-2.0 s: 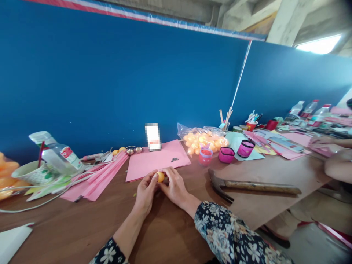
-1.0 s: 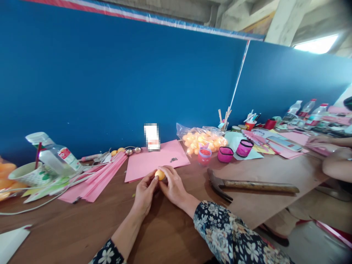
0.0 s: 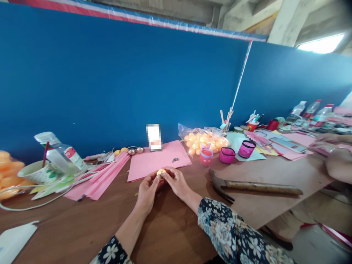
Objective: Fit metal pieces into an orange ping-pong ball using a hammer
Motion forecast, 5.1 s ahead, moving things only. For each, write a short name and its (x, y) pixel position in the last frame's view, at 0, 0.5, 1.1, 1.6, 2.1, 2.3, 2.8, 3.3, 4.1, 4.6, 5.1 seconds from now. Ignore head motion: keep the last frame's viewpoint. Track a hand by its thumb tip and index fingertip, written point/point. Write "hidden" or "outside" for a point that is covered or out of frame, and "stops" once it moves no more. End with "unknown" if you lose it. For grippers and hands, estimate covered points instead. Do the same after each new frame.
left hand: (160, 177)/(160, 171) (159, 176)/(160, 171) (157, 176)/(158, 170) (163, 168)/(164, 164) (161, 170)/(162, 167) (160, 170)/(161, 167) (159, 169)/(160, 166) (160, 170)/(160, 166) (162, 170)/(162, 168) (162, 171)/(162, 169) (159, 169)/(158, 163)
right hand: (164, 174)/(161, 169) (164, 174)/(160, 169) (162, 176)/(160, 169) (168, 168)/(167, 166) (166, 169)/(165, 164) (166, 168)/(164, 164) (166, 169)/(164, 165) (168, 167)/(165, 165) (167, 168)/(165, 166) (166, 170)/(165, 168) (170, 166)/(168, 163)

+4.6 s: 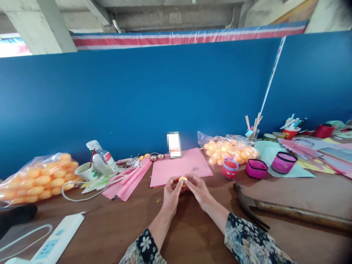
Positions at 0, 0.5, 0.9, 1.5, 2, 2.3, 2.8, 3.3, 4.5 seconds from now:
small metal tack: hidden hidden hidden hidden (191, 172) (186, 177) stops
left hand: (182, 181)/(182, 178) (180, 179)/(178, 172) stops
right hand: (186, 181)/(185, 178) (191, 176)/(189, 173) (204, 169)/(202, 166) (194, 171)/(192, 173) (193, 173)/(191, 173) (189, 176)/(187, 177) stops

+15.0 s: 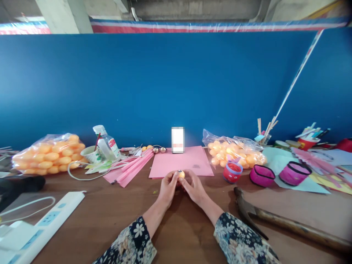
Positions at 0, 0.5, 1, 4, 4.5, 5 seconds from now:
left hand: (178, 174)/(182, 172) (182, 176)/(181, 170) (183, 177)/(182, 173) (172, 172)/(177, 165) (181, 174)/(183, 169) (180, 175)/(182, 171)

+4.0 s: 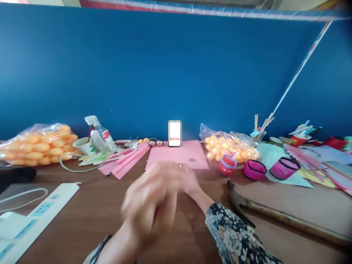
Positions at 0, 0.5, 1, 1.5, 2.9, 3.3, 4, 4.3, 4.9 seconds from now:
left hand: (168, 166)/(173, 158) (176, 167)/(179, 162) (176, 168)/(178, 164) (175, 167)/(177, 165) (178, 170)/(179, 165) (178, 171)/(179, 163) (175, 167)/(177, 161) (175, 168)/(177, 164) (173, 167)/(174, 162)
right hand: (177, 171)/(178, 167) (178, 172)/(176, 164) (176, 173)/(175, 164) (175, 173)/(175, 164) (180, 166)/(176, 164) (181, 165)/(177, 165) (177, 169)/(177, 162) stops

